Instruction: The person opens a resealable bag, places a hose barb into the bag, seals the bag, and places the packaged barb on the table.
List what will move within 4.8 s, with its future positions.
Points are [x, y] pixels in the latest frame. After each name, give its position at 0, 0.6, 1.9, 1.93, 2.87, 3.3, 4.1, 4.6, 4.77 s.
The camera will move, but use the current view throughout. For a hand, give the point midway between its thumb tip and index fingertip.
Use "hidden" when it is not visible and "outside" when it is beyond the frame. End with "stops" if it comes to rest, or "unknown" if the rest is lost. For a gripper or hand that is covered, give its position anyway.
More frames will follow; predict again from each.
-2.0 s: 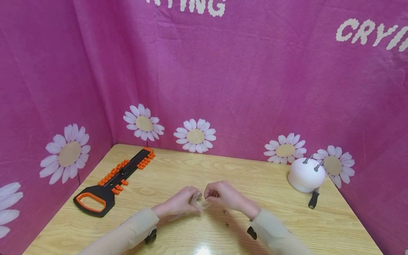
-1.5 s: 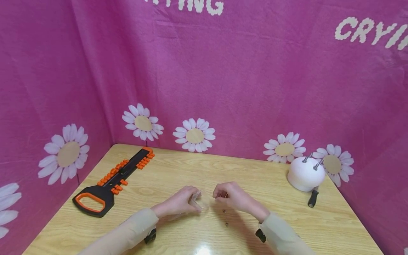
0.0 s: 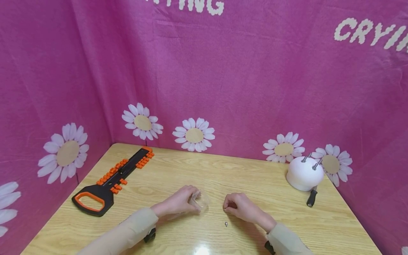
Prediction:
small metal hose barb: [224, 210] [224, 210] [206, 199] [207, 200] hidden hidden hidden hidden hidden
small metal hose barb: [226, 224] [226, 224] [226, 224] [226, 224] [226, 224] [226, 224] [211, 202] [203, 200] hidden
right hand: [227, 205] [226, 206] [209, 195] [210, 196] [228, 218] [227, 218] [214, 198] [207, 196] [209, 197]

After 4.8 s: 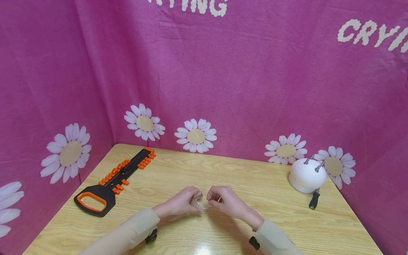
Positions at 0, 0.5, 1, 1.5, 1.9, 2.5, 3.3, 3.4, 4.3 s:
clear resealable plastic bag: [200, 204] [200, 204] [199, 205] [197, 208] [194, 212] [195, 211] [203, 207] [204, 207] [210, 200]
left hand: [205, 202] [205, 202] [205, 202] [204, 204] [203, 203] [201, 186] [203, 183] stops
right hand: [211, 198] [212, 203] [209, 204] [210, 202] [212, 199] [217, 192] [222, 186] [223, 185] [229, 182]

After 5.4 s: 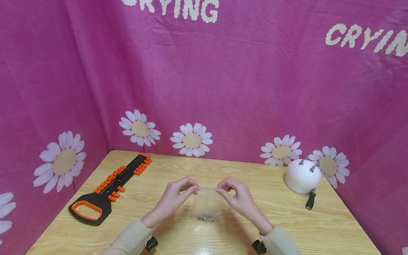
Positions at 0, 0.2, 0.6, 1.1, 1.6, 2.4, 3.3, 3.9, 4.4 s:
right hand: [219, 187] [217, 187] [213, 186] [209, 186] [206, 187] [209, 188] [223, 189] [228, 191] [231, 196]

